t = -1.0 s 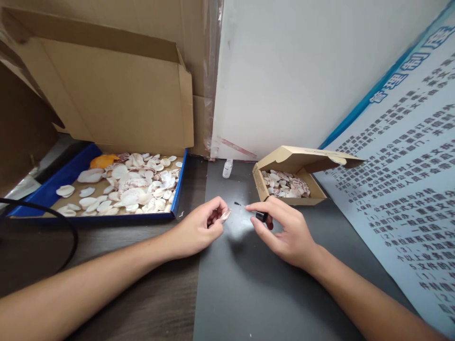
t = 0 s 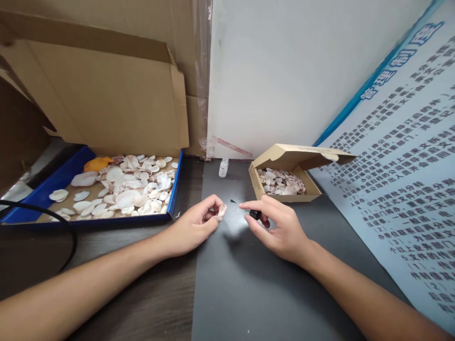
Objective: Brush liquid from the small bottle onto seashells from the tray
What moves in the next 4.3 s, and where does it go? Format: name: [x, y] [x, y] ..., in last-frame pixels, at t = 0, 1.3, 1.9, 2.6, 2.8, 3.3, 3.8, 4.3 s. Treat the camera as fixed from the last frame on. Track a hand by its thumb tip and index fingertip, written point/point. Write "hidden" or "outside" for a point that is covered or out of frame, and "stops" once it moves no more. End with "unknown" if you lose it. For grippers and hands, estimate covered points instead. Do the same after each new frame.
black bottle cap with applicator brush: [251, 212] [245, 225] [246, 218] [245, 224] [247, 218] [246, 223] stops
right hand: [248, 218]/[239, 211] [242, 230]/[234, 226] [245, 227]/[235, 221] [244, 229]/[234, 226] [247, 223]/[239, 221] [245, 230]/[237, 225] [245, 230]/[236, 230] [248, 228]/[238, 229]

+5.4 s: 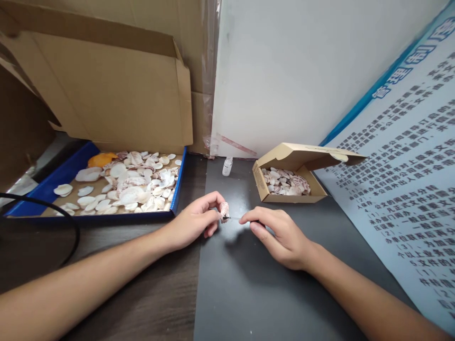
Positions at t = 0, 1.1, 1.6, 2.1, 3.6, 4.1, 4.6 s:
black bottle cap with applicator brush: [250, 222] [254, 208] [247, 216] [244, 230] [249, 223] [247, 218] [250, 218]
right hand: [252, 225]/[241, 228] [255, 217]/[251, 208] [249, 222]/[249, 215] [246, 235]/[243, 233] [246, 230]/[248, 226] [248, 224]/[249, 218] [248, 222]/[245, 218]

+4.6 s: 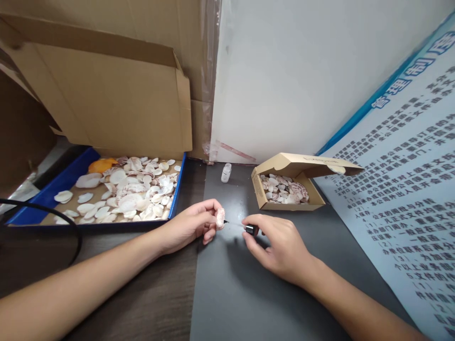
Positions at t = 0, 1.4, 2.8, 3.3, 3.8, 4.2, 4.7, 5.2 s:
black bottle cap with applicator brush: [247, 228] [248, 228] [242, 226] [252, 229] [255, 228] [253, 237] [252, 231] [252, 224]
right hand: [245, 232]/[242, 228] [248, 231]/[249, 225] [243, 231]/[237, 223] [244, 226]/[238, 228] [257, 231]/[248, 232] [246, 235]/[256, 248] [248, 232]/[250, 238] [248, 225]/[247, 230]

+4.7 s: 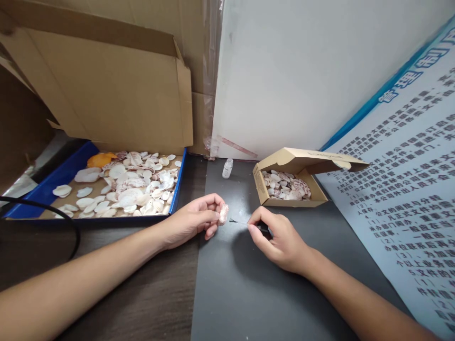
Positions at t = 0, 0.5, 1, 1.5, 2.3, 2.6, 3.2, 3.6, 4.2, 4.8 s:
right hand: [250, 228]/[253, 234] [250, 221]/[249, 226] [252, 225]/[243, 223] [249, 231]/[242, 224] [247, 226]/[246, 222] [248, 228]/[241, 222] [248, 227]/[243, 225] [246, 226]/[241, 221] [246, 227]/[247, 226] [245, 233]/[247, 231]

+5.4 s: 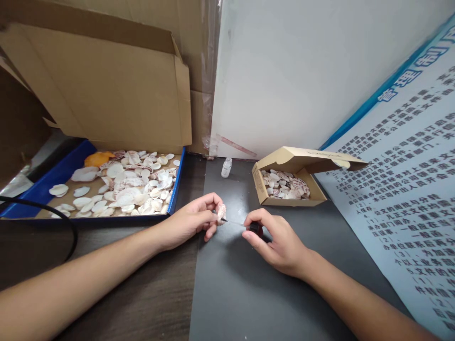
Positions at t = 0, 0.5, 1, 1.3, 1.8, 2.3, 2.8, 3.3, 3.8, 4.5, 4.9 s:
left hand: [223, 220]/[219, 213] [222, 221]/[220, 214] [221, 221]/[220, 214] [221, 222]/[219, 213] [222, 221]/[219, 213] [220, 219]/[222, 206] [220, 217]/[224, 205] [221, 221]/[226, 206] [225, 218]/[224, 205] [224, 217]/[219, 204] [224, 218]/[218, 204]

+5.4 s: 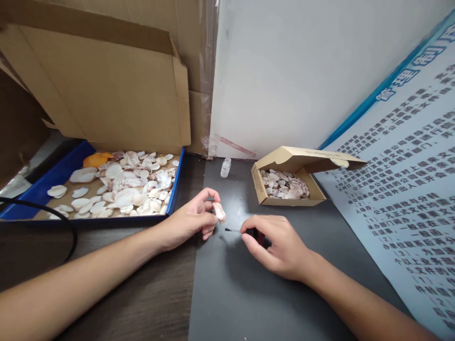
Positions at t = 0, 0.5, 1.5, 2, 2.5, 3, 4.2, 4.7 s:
small white and pink seashell: [219, 212] [219, 212] [221, 217] [221, 216] [221, 217] [215, 230] hidden hidden
left hand: [223, 218]/[218, 204] [224, 218]/[217, 205] [226, 220]/[225, 209] [225, 220]/[225, 209] [224, 221]/[226, 210] [209, 235]/[223, 234] [156, 197]/[162, 196] [153, 191]/[160, 192]
right hand: [244, 236]/[243, 238] [247, 228]/[244, 229] [248, 227]/[245, 228] [247, 229]/[241, 225] [248, 227]/[245, 228] [249, 232]/[245, 233] [246, 241]/[243, 242] [247, 242]/[243, 244]

